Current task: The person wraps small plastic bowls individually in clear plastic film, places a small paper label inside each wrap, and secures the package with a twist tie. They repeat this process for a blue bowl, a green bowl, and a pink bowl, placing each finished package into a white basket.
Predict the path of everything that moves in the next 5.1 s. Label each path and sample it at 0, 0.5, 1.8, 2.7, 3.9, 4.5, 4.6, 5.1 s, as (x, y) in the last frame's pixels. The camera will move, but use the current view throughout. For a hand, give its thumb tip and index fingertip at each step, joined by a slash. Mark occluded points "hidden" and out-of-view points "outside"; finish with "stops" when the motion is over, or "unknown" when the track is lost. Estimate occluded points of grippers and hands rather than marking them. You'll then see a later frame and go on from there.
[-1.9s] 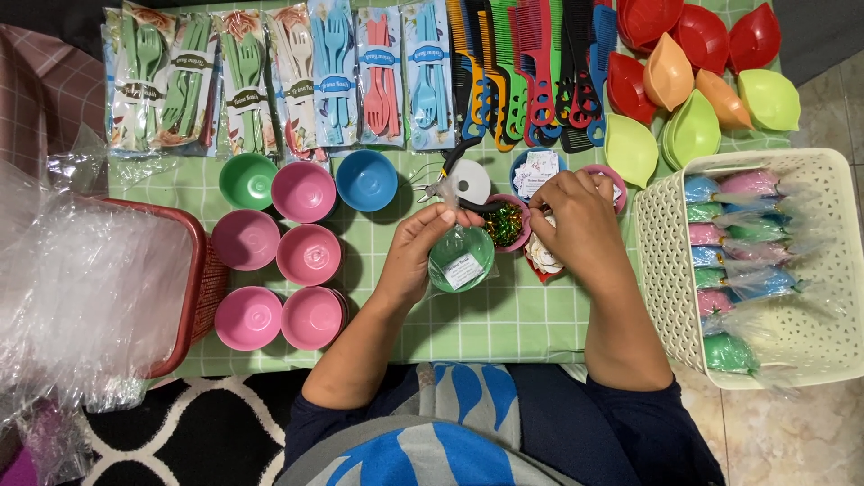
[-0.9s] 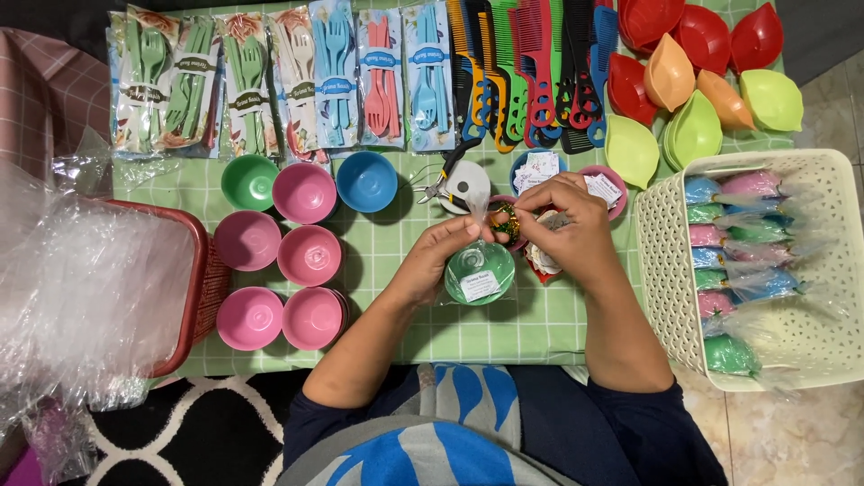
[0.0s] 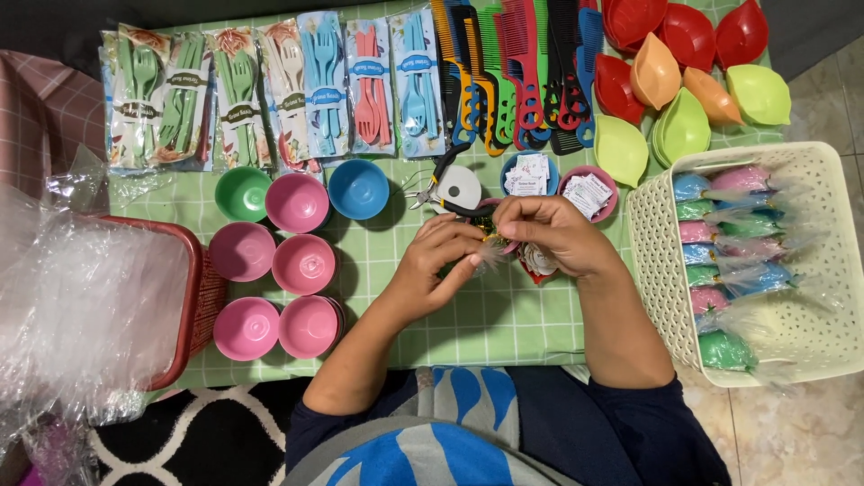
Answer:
green bowl wrapped in clear plastic: (467, 267) (465, 265) (474, 270) (484, 279) (455, 267) (456, 264) (463, 265) (476, 279)
gold twist tie: (491, 239) (492, 243) (469, 242) (479, 241) (463, 239) (469, 241) (469, 241) (477, 248)
left hand: (480, 256)/(485, 257) (475, 250)/(483, 255) (470, 241)/(471, 254) (472, 254)/(478, 242) (460, 234)/(456, 230) (471, 250)/(471, 230) (473, 252)/(471, 230) (480, 255)/(472, 215)
right hand: (506, 230)/(504, 237) (505, 239)/(506, 239) (480, 247)/(483, 246) (483, 241)/(482, 228) (471, 245)/(467, 247) (473, 240)/(475, 241) (472, 240)/(475, 238) (475, 238)/(472, 194)

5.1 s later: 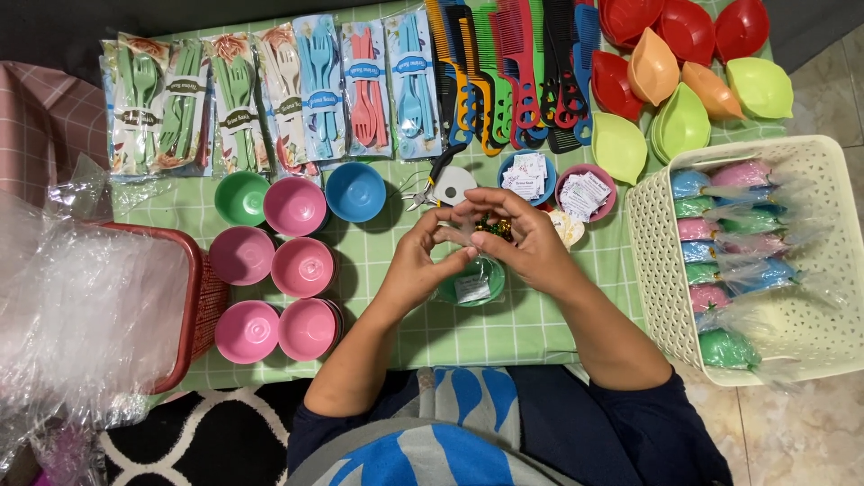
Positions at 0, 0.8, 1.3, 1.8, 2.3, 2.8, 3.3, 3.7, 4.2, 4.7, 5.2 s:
green bowl wrapped in clear plastic: (471, 279) (471, 264) (454, 256) (453, 257) (454, 257) (464, 255) (473, 249) (475, 265) (505, 267) outside (832, 319)
gold twist tie: (473, 248) (478, 242) (443, 223) (446, 226) (448, 226) (466, 232) (490, 236) (499, 240) (526, 259) outside hidden
left hand: (475, 255)/(467, 216) (477, 247)/(458, 223) (445, 232)/(420, 222) (448, 231)/(421, 226) (447, 234)/(421, 231) (468, 242)/(437, 227) (484, 266)/(467, 210) (452, 329)/(481, 207) (471, 287)/(493, 218) (471, 260)/(482, 239) (472, 261)/(483, 241)
right hand: (469, 239)/(466, 195) (483, 214)/(483, 208) (461, 240)/(454, 202) (464, 233)/(449, 215) (464, 233)/(450, 216) (469, 238)/(469, 212) (497, 234)/(494, 234) (511, 233)/(512, 235) (536, 266)/(539, 256) outside (848, 326)/(862, 328)

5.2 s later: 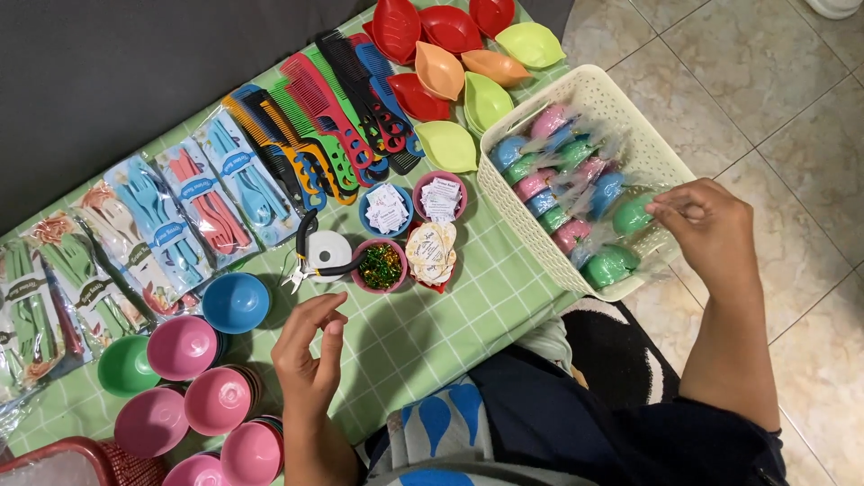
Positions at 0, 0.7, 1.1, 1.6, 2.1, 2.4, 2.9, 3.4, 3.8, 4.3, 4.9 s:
green bowl wrapped in clear plastic: (635, 213) (623, 212) (615, 212) (613, 209) (612, 209) stops
left hand: (342, 321)/(343, 298) (349, 320)/(352, 298) (347, 323)/(350, 300) (349, 323)/(354, 299) (349, 322)/(353, 299) (350, 321)/(353, 298) (356, 320)/(360, 298) (353, 314)/(362, 294) (357, 320)/(362, 301) (201, 457)/(181, 446) outside
right hand: (655, 209)/(663, 206) (645, 249)/(651, 251) (630, 249)/(631, 240) (634, 248)/(622, 237) (631, 250)/(632, 242) (632, 242)/(646, 253) (634, 255)/(638, 264) (394, 244)/(407, 247) (393, 232)/(405, 241) (393, 233)/(402, 243) (384, 246)/(390, 250)

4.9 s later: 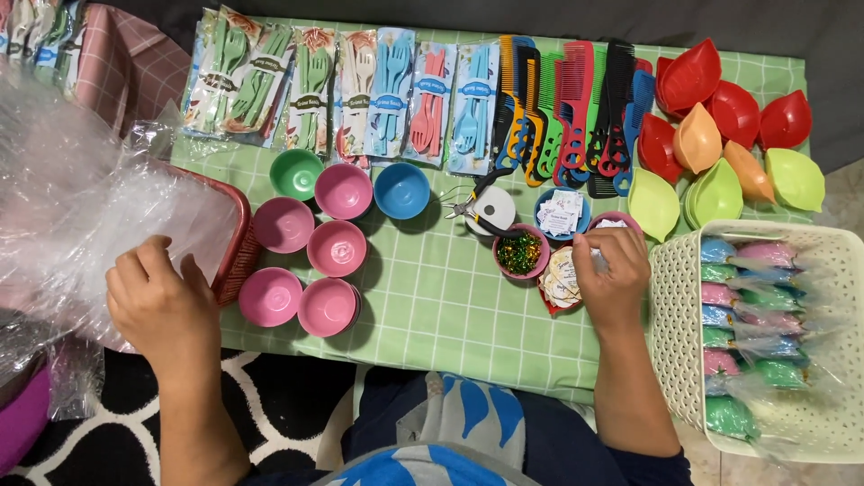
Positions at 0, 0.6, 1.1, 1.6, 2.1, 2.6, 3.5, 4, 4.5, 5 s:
pink plastic bowl: (343, 190) (343, 190) (346, 187) (347, 187) (522, 183) (497, 248) (578, 295) (605, 240) (528, 199) (518, 227)
clear plastic bag: hidden (169, 229) (164, 250) (198, 244) (328, 194) (415, 212) (528, 281) (520, 266) (500, 281) (480, 295)
left hand: (183, 266)/(167, 244) (184, 273)/(186, 260) (167, 280)/(167, 275) (288, 247)/(256, 239) (371, 217)/(352, 208) (438, 203)/(415, 190) (518, 243)/(542, 231) (504, 249)/(511, 250) (491, 244)/(499, 243) (485, 232)/(491, 231)
right hand: (579, 237)/(582, 245) (428, 194)/(438, 188) (360, 167)/(369, 162) (357, 161)/(362, 162) (512, 161)/(510, 150) (494, 230)/(477, 217) (570, 270)/(553, 277) (623, 214)/(597, 195) (566, 179)/(562, 179) (533, 194)/(530, 197)

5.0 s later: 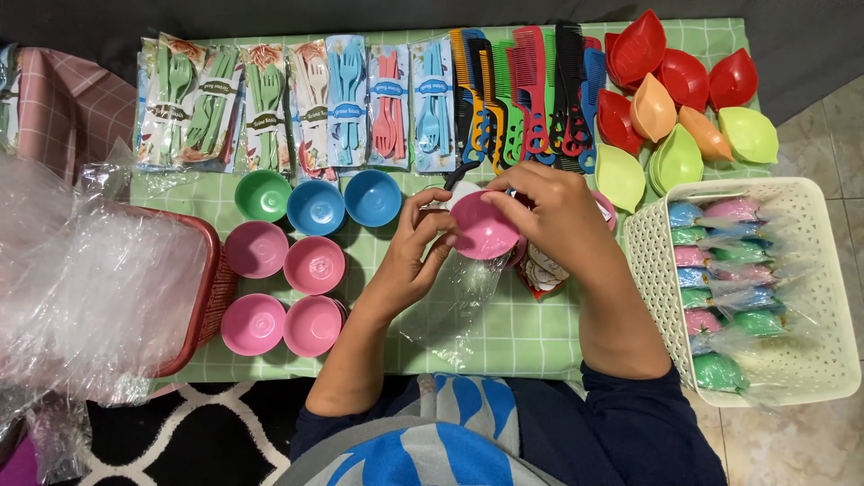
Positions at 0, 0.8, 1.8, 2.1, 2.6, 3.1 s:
pink plastic bowl: (485, 224) (473, 250) (486, 226) (475, 228) stops
clear plastic bag: (456, 297) (469, 288) (469, 283) (465, 280) stops
left hand: (453, 234)/(458, 232) (436, 211)/(468, 202) (465, 228)/(476, 211) (463, 227)/(470, 205) stops
right hand: (494, 191)/(491, 193) (478, 217)/(481, 220) (491, 196)/(490, 200) (514, 178)/(506, 176) (536, 208)/(537, 190) (540, 200)/(538, 190)

